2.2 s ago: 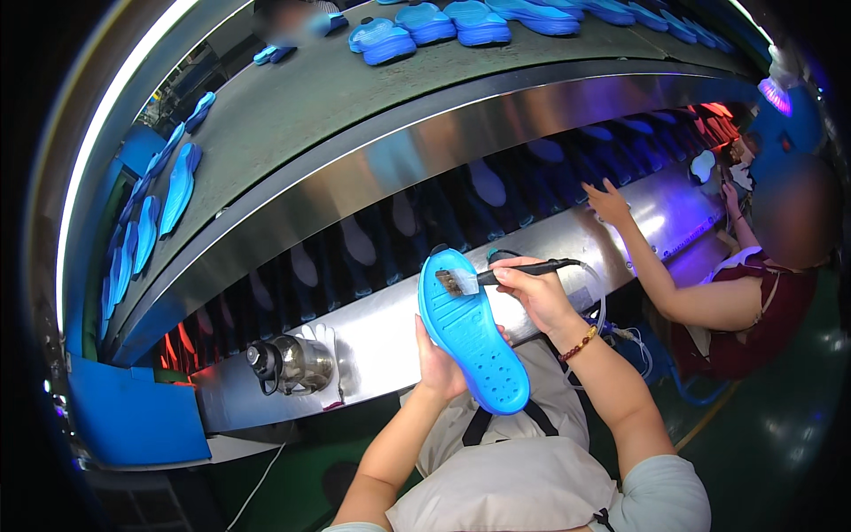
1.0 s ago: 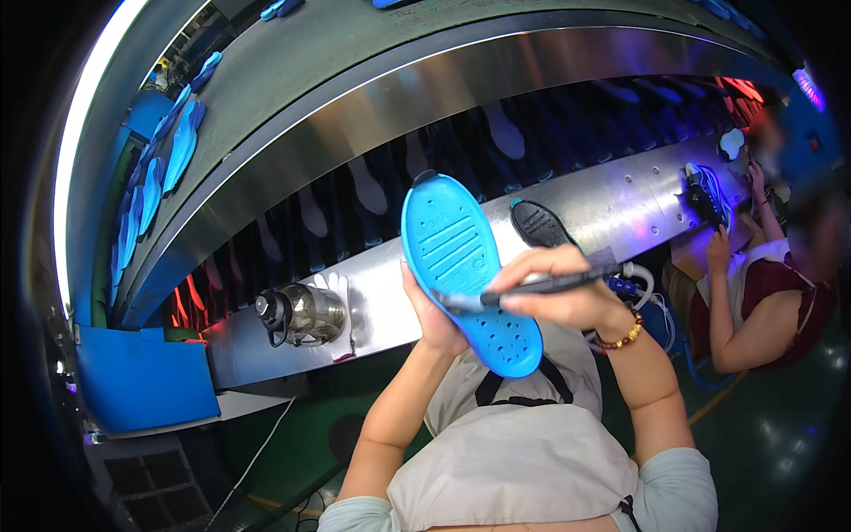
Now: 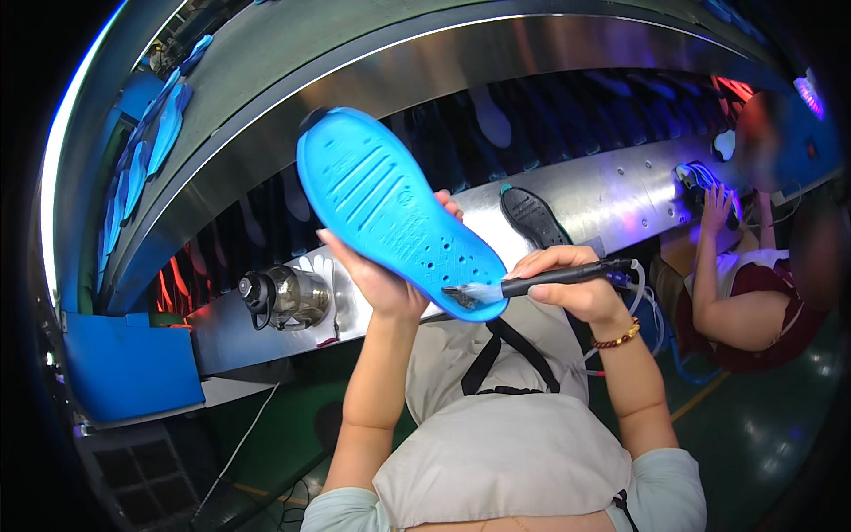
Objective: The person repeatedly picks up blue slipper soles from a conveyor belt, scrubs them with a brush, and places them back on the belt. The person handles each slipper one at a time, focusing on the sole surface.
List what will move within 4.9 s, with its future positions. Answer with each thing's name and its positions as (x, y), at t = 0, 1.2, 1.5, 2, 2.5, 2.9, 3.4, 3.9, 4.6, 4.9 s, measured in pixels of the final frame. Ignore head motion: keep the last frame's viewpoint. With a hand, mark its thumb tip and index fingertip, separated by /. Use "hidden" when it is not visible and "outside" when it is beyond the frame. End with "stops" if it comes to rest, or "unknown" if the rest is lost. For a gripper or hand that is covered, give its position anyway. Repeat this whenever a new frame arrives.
black-handled brush with tube: (535, 281) (545, 268) (546, 295) (522, 349) (519, 332) (530, 280) (508, 318) (516, 354) (556, 283) (540, 236)
blue slipper sole: (396, 215) (469, 276) (421, 263) (423, 263) (402, 245) (397, 223) (419, 171) (451, 172) (483, 256) (489, 238)
left hand: (321, 237)/(406, 177) (407, 256)/(446, 259) (341, 234)/(408, 212) (354, 239)/(422, 213) (323, 233)/(400, 191) (315, 202)/(394, 162) (365, 215)/(416, 178) (392, 193)/(438, 179) (445, 230)/(464, 242) (437, 236)/(478, 236)
right hand: (531, 297)/(518, 280) (548, 299)/(533, 283) (538, 310)/(525, 286) (498, 339)/(490, 334) (507, 339)/(492, 327) (526, 300)/(513, 283) (493, 325)/(479, 305) (506, 350)/(490, 338) (553, 293)/(531, 284) (540, 240)/(526, 234)

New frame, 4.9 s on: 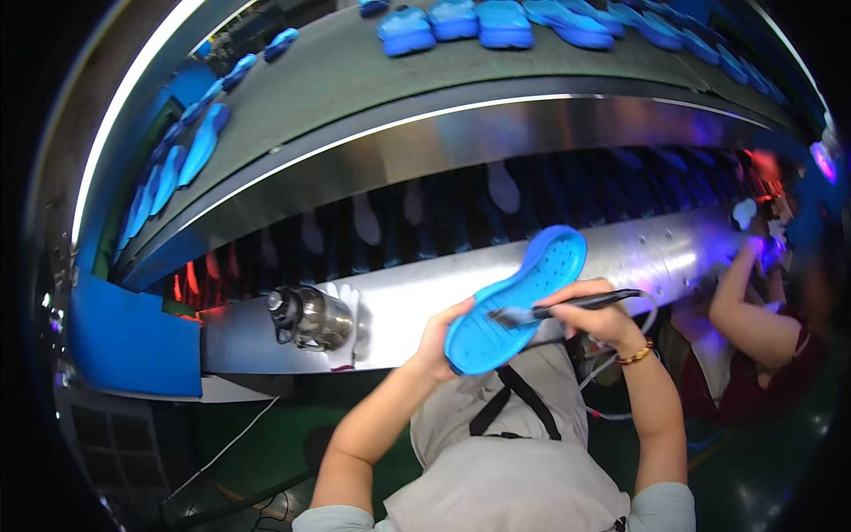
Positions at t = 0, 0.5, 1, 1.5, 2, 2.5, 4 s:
black-handled brush with tube: (561, 307) (570, 330) (608, 302) (577, 201) (563, 186) (577, 194) (541, 288)
blue slipper sole: (515, 301) (469, 274) (272, 100) stops
blue slipper sole: (406, 31) (406, 31) (406, 31) (406, 31) (406, 31) (412, 29) (493, 309)
blue slipper sole: (453, 19) (453, 19) (453, 19) (443, 16) (472, 3) (495, 15) (495, 15)
left hand: (469, 295)/(505, 297) (405, 295)/(444, 278) (297, 121)/(332, 96) (507, 49)/(465, 21) (561, 32)/(536, 28) (384, 39)/(371, 35) (436, 290)/(509, 288)
right hand: (561, 311)/(549, 304) (577, 323)/(566, 312) (608, 292)/(600, 278) (564, 177)/(586, 129) (552, 169)/(575, 130) (569, 179)/(590, 128) (540, 291)/(533, 275)

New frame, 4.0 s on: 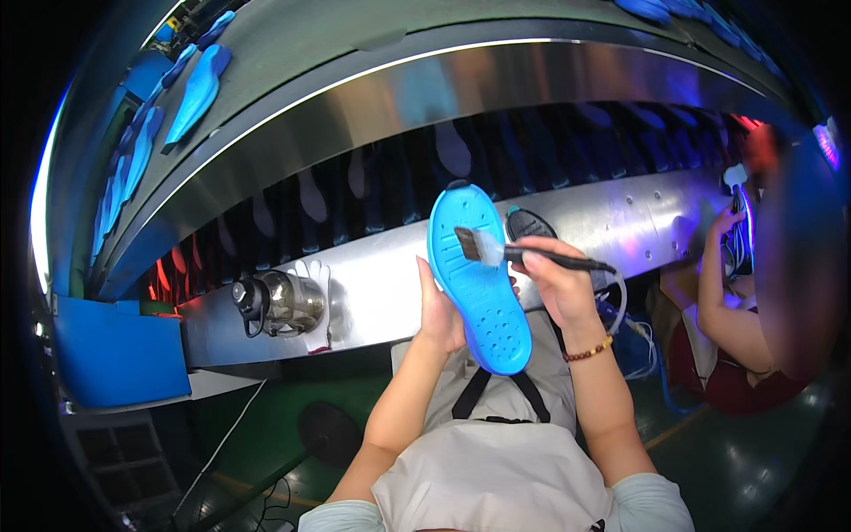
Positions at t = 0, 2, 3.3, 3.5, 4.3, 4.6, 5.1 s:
black-handled brush with tube: (532, 254) (544, 296) (556, 314) (536, 293) (523, 306) (503, 297) (510, 301)
blue slipper sole: (477, 279) (418, 243) (412, 225) (415, 230) (426, 218) (434, 215) (440, 214)
left hand: (412, 261)/(495, 255) (341, 255)/(439, 207) (328, 233)/(425, 191) (337, 240)/(427, 203) (375, 269)/(436, 225) (381, 276)/(429, 230) (391, 258)/(437, 223)
right hand: (531, 258)/(522, 240) (521, 330)/(509, 308) (527, 324)/(517, 307) (522, 311)/(513, 291) (513, 311)/(502, 296) (489, 299)/(478, 283) (488, 306)/(481, 288)

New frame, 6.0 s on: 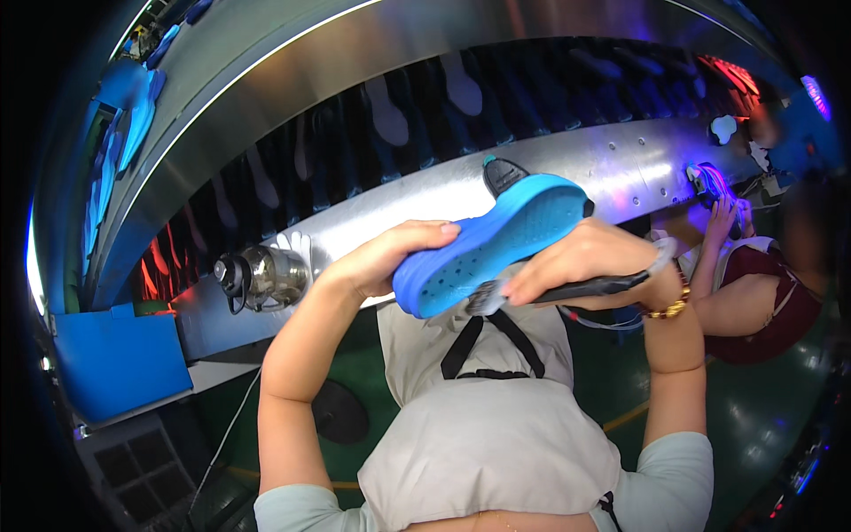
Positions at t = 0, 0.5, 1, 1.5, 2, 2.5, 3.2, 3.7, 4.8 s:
black-handled brush with tube: (558, 290) (557, 285) (483, 274) (506, 326) (517, 315) (505, 307) (501, 373) (540, 335) (506, 248)
blue slipper sole: (489, 245) (446, 240) (427, 240) (397, 230) (373, 208) (392, 166) (437, 160) (485, 268) (461, 206)
left hand: (453, 220)/(475, 231) (357, 219)/(408, 220) (354, 214)/(430, 188) (317, 213)/(396, 163) (285, 198)/(370, 141) (336, 217)/(399, 172) (363, 179)/(430, 164) (448, 232)/(467, 242) (404, 218)/(445, 210)
right hand: (540, 304)/(522, 295) (540, 303)/(529, 286) (474, 277)/(472, 263) (479, 319)/(471, 302) (506, 325)/(492, 309) (488, 324)/(478, 303) (490, 373)/(473, 363) (528, 334)/(505, 333) (501, 251)/(492, 240)

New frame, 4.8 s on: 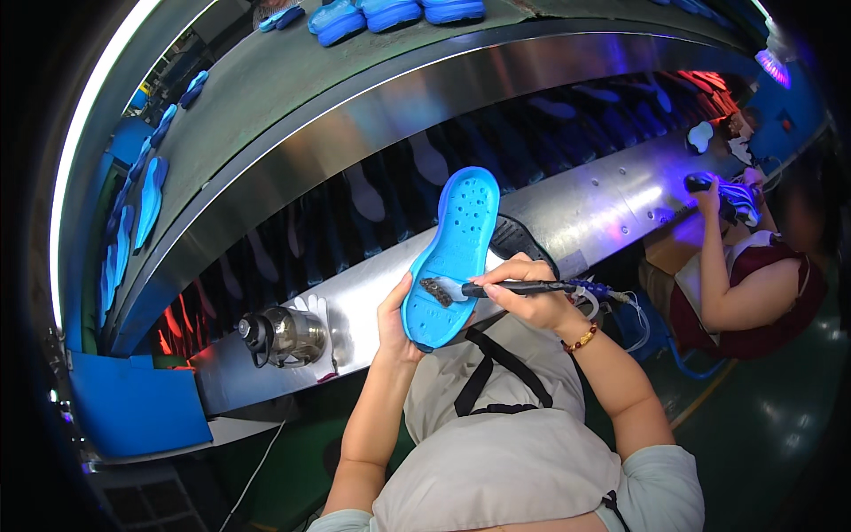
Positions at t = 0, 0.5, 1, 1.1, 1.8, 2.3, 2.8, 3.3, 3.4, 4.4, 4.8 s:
black-handled brush with tube: (495, 289) (480, 264) (548, 275) (540, 274) (539, 275) (535, 266) (540, 266) (520, 234) (516, 233) (524, 320) (526, 293)
blue slipper sole: (452, 258) (449, 273) (229, 155) (181, 144) (174, 149) stops
blue slipper sole: (336, 21) (336, 21) (336, 21) (336, 21) (322, 21) (309, 133) (430, 327) (470, 285) (473, 287) (437, 283) (467, 285)
left hand: (406, 273)/(441, 263) (422, 277)/(450, 266) (191, 214)/(228, 167) (170, 207)/(195, 162) (327, 53)/(310, 57) (286, 216)/(296, 198) (421, 335)/(443, 311) (399, 277)/(489, 256) (404, 276)/(490, 255) (379, 277)/(440, 252) (404, 271)/(473, 248)
right hand: (491, 292)/(482, 283) (472, 263)/(474, 241) (573, 260)/(546, 266) (569, 259)/(543, 265) (556, 270)/(538, 267) (552, 258)/(534, 254) (554, 261)/(537, 257) (518, 241)/(506, 225) (516, 235)/(504, 221) (510, 328)/(497, 315) (505, 309)/(489, 298)

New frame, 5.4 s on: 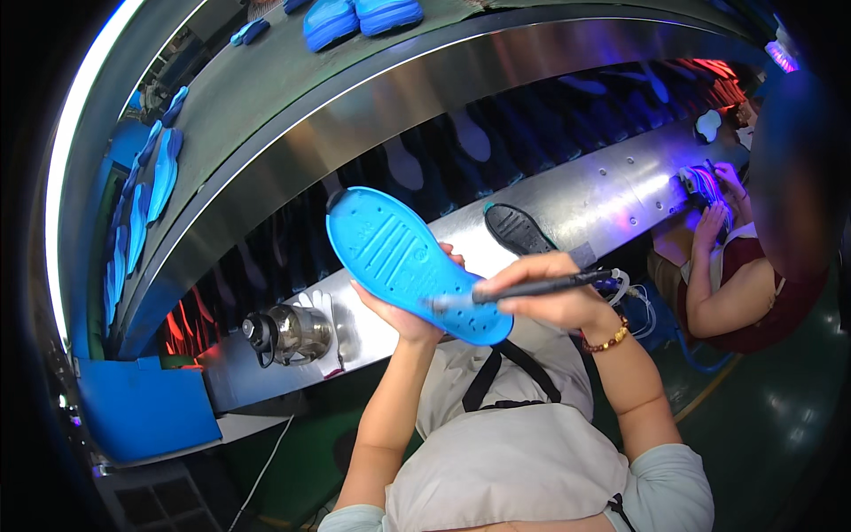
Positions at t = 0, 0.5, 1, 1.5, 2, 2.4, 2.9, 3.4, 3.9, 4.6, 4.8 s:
black-handled brush with tube: (519, 290) (538, 320) (493, 301) (525, 320) (538, 300) (515, 294) (515, 339) (507, 352) (495, 334) (499, 385) (506, 365)
blue slipper sole: (415, 267) (376, 262) (426, 214) (486, 287) (457, 300) (408, 282) (417, 290) (387, 273) (389, 235) (409, 220) (467, 268)
left hand: (348, 281)/(423, 232) (304, 287)/(372, 218) (371, 270)/(424, 232) (446, 284)/(474, 284) (399, 284)/(436, 293) (341, 263)/(404, 242) (350, 274)/(409, 243) (312, 267)/(372, 222) (349, 276)/(393, 231) (359, 249)/(409, 223) (412, 261)/(450, 250)
right hand: (502, 331)/(483, 311) (515, 334)/(501, 319) (497, 307)/(482, 291) (520, 346)/(498, 341) (528, 319)/(510, 309) (506, 309)/(492, 287) (489, 342)/(477, 329) (497, 361)/(478, 347) (476, 353)/(463, 335) (483, 387)/(466, 378) (498, 367)/(472, 367)

